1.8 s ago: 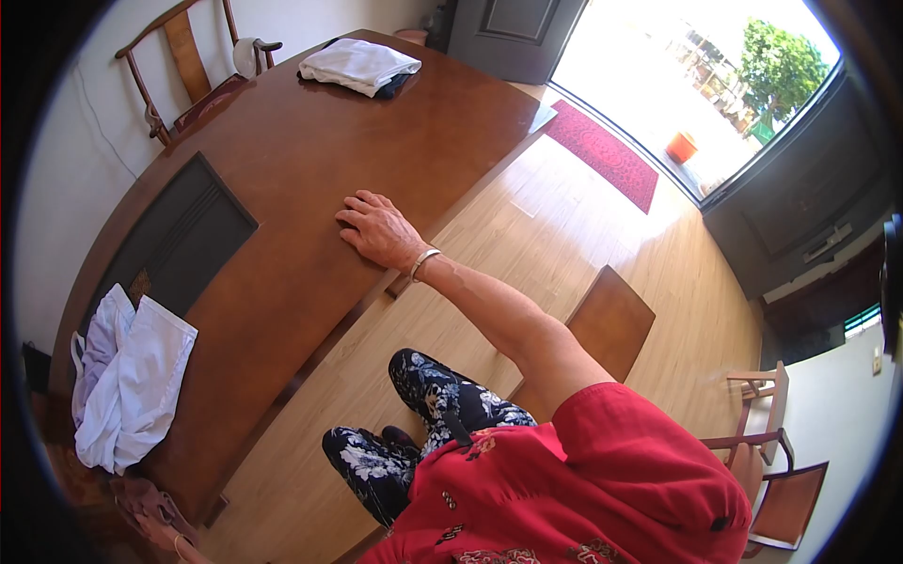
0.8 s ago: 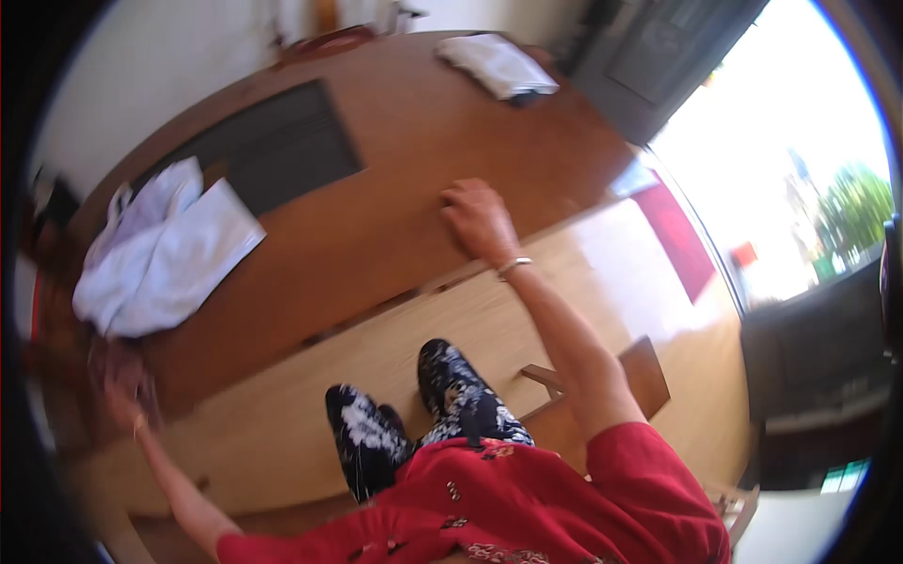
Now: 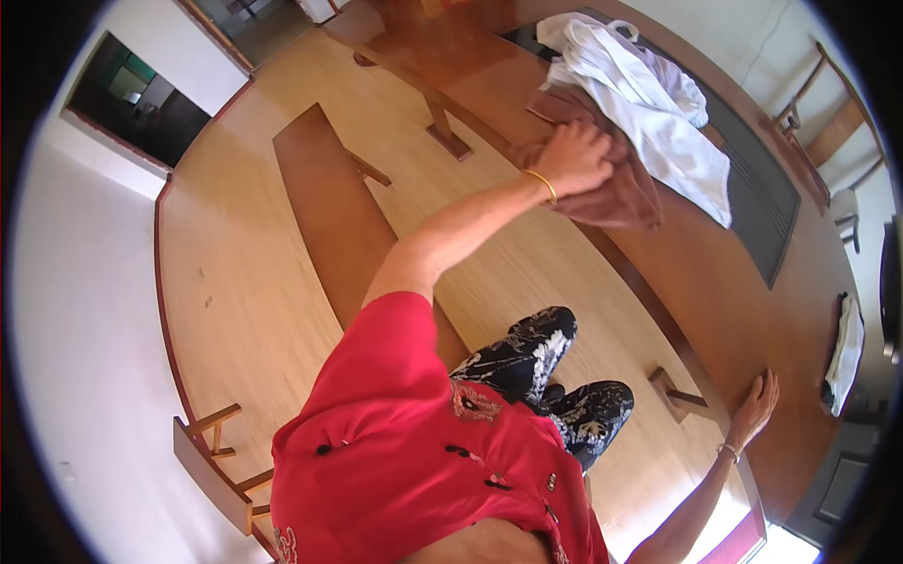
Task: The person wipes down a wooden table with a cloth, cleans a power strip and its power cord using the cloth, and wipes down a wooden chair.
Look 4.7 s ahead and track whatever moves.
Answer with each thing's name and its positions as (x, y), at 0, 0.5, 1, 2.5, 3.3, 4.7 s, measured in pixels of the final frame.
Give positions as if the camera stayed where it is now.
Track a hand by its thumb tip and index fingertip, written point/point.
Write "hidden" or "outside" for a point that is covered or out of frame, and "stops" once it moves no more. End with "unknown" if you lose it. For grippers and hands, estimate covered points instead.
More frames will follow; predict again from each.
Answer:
brown cloth: (595, 164) (527, 98) (467, 48) (372, 33) (532, 4) (406, 3)
left hand: (603, 161)/(600, 144) (508, 86)/(509, 77) (464, 46)/(458, 40) (370, 30)/(359, 29) (523, 8)/outside (407, 8)/outside
right hand: (761, 379)/(771, 371) (771, 376)/(779, 368) (776, 353)/(783, 353) (545, 99)/(553, 86) (544, 101)/(554, 94) (487, 12)/(500, 7)

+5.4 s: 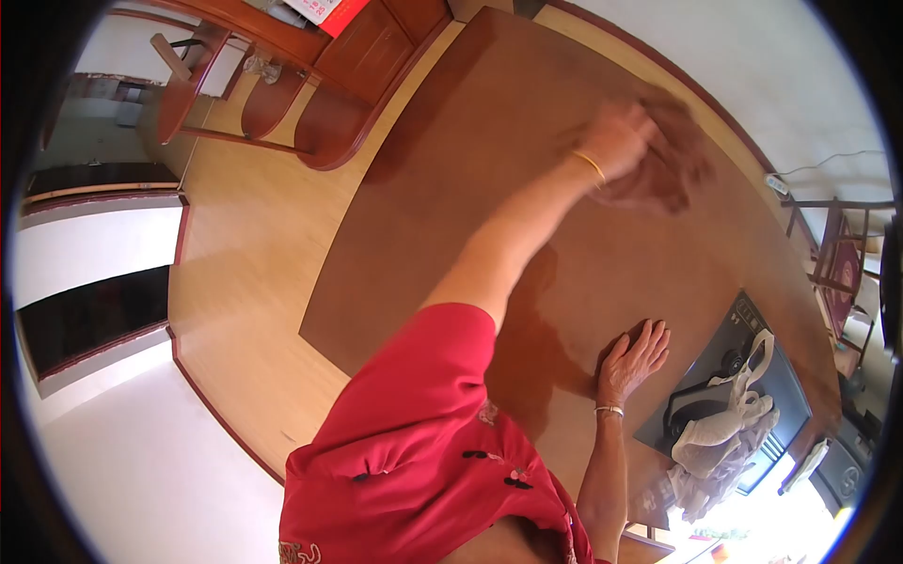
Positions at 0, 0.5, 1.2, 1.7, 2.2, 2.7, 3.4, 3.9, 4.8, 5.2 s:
brown cloth: (649, 152) (406, 159) (343, 327) (343, 312) (338, 294) (370, 238) (552, 103) (559, 309) (282, 197) (385, 201)
left hand: (637, 143)/(644, 134) (390, 153)/(379, 134) (344, 334)/(323, 319) (338, 314)/(321, 293) (343, 309)/(334, 281) (369, 253)/(367, 225) (571, 114)/(576, 99) (537, 304)/(560, 306) (278, 194)/(286, 184) (348, 230)/(357, 227)
right hand: (628, 337)/(652, 321) (628, 337)/(650, 322) (630, 333)/(654, 320) (633, 334)/(656, 322) (502, 307)/(521, 289) (467, 327)/(487, 314) unknown

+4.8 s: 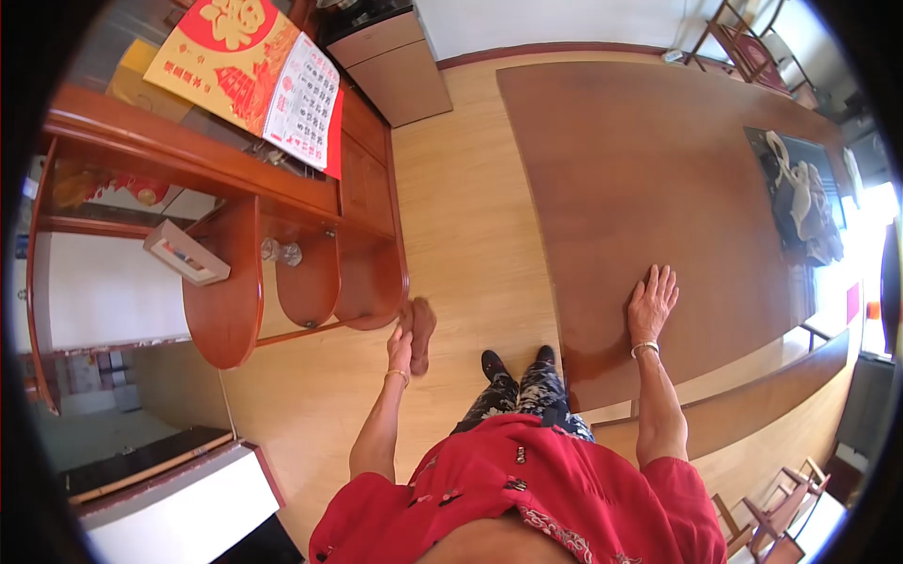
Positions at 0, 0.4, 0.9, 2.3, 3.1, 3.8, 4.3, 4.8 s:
brown cloth: (418, 333) (587, 213) (589, 151) (574, 67) (590, 63) (623, 67) (692, 80) (724, 79)
left hand: (412, 332)/(411, 319) (572, 259)/(577, 251) (581, 174)/(589, 156) (420, 127)/(422, 134) (458, 59)/(458, 64) (448, 40)/(448, 44) (515, 4)/(513, 9) (587, 4)/(585, 9)
right hand: (643, 284)/(658, 267) (644, 285)/(659, 266) (645, 283)/(658, 264) (573, 66)/(597, 62) (575, 64)/(599, 64) (611, 65)/(633, 71) (690, 79)/(708, 88) (719, 79)/(736, 86)

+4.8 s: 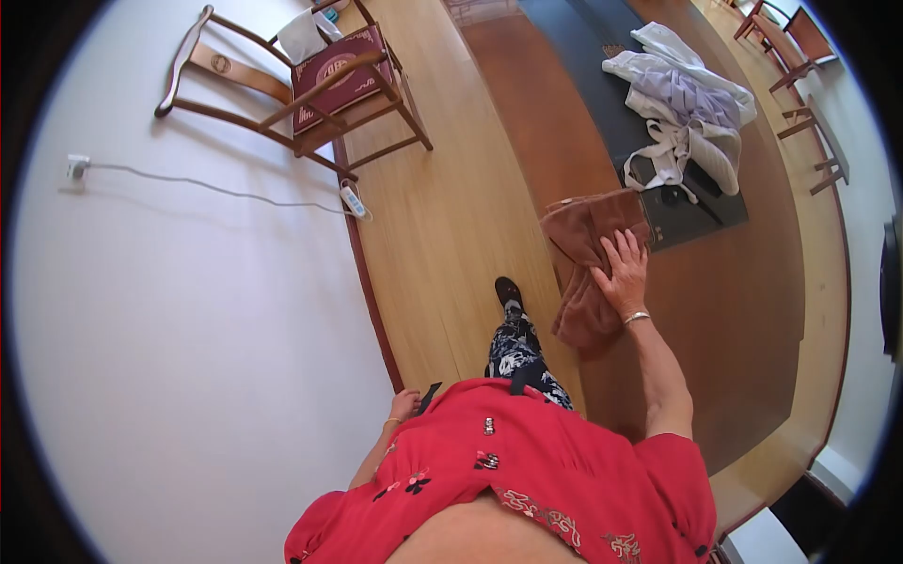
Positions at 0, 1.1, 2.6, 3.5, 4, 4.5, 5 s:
brown cloth: (593, 257) (511, 106) (546, 107) (553, 62) (559, 59) (569, 46) (571, 32)
left hand: (415, 393)/(419, 391) (397, 339)/(402, 335) (387, 263)/(388, 265) (352, 121)/(350, 130) (369, 75)/(366, 84) (377, 46)/(373, 54) (378, 30)/(374, 38)
right hand: (595, 267)/(605, 238) (504, 129)/(506, 100) (549, 120)/(561, 97) (552, 76)/(565, 62) (552, 76)/(565, 63) (551, 53)/(570, 52) (554, 33)/(572, 39)

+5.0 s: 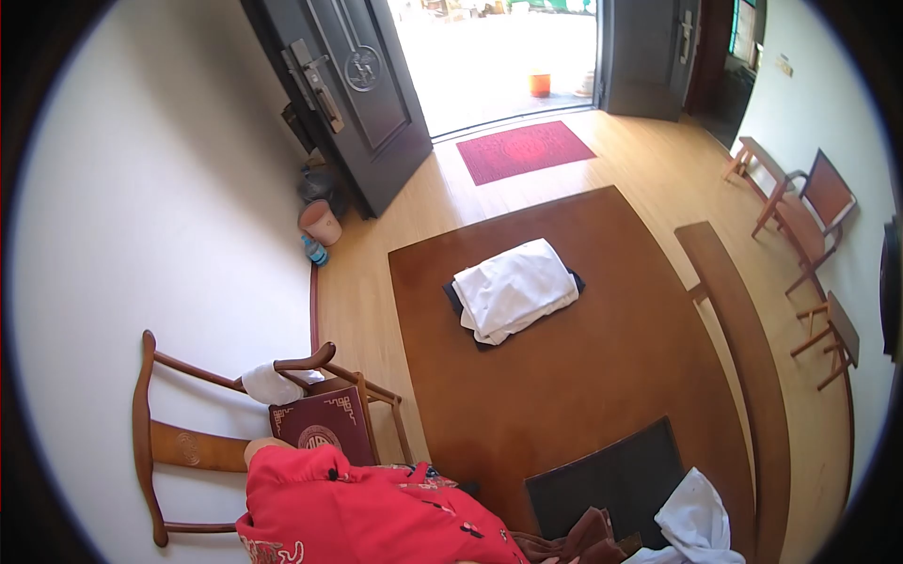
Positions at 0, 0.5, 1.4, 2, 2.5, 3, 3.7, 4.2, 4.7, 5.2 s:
brown cloth: (581, 541) (575, 551) (518, 479) (570, 374) (559, 351) (456, 431) (498, 537) (429, 373) (455, 529) (476, 544)
left hand: (358, 447)/(355, 449) (425, 332)/(404, 320) (414, 270)/(404, 255) (425, 249)/(422, 244) (423, 246)/(419, 237) (422, 248)/(425, 245) (425, 246)/(425, 245) stops
right hand: (561, 555)/(578, 556) (560, 561)/(579, 562) (504, 485)/(526, 488) (572, 380)/(590, 371) (564, 349)/(580, 339) (455, 458)/(464, 443) (499, 537)/(516, 546) (421, 388)/(433, 381) (459, 538)/(472, 543) (475, 544)/(491, 551)

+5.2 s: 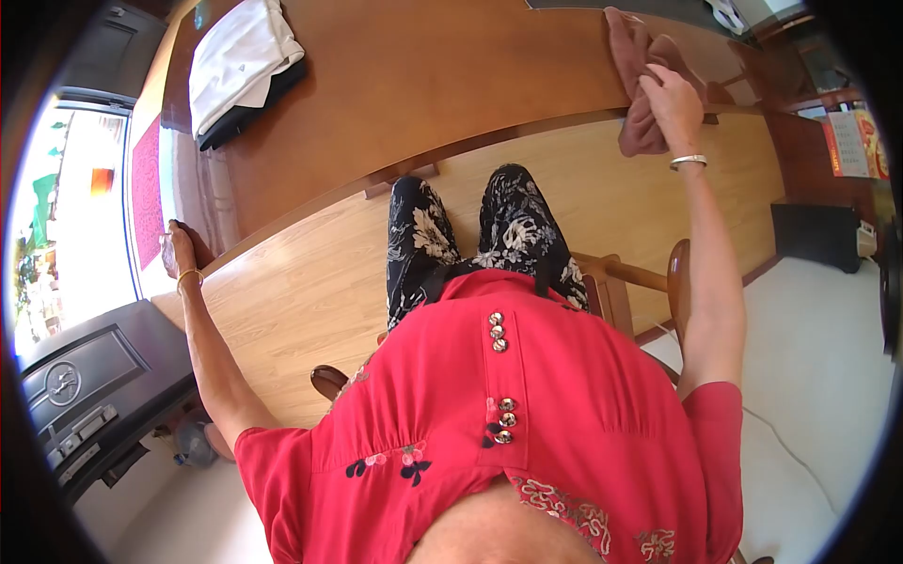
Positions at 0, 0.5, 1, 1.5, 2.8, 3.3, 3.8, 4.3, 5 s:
brown cloth: (646, 82) (390, 108) (692, 89) (626, 140) (321, 93) (253, 201) (180, 228) (178, 139) (167, 129)
left hand: (169, 221)/(171, 236) (169, 220)/(169, 234) (170, 221)/(171, 238) (170, 221)/(172, 237) (417, 102)/(396, 64) (323, 224)/(301, 202) (205, 205)/(180, 197) (212, 112)/(193, 106) (187, 106)/(171, 106)
right hand: (649, 75)/(653, 62) (396, 124)/(393, 111) (701, 81)/(708, 77) (662, 102)/(654, 102) (555, 64)/(558, 42) (559, 62)/(563, 43) (563, 63)/(565, 43) (560, 65)/(560, 42) (555, 63)/(557, 42)

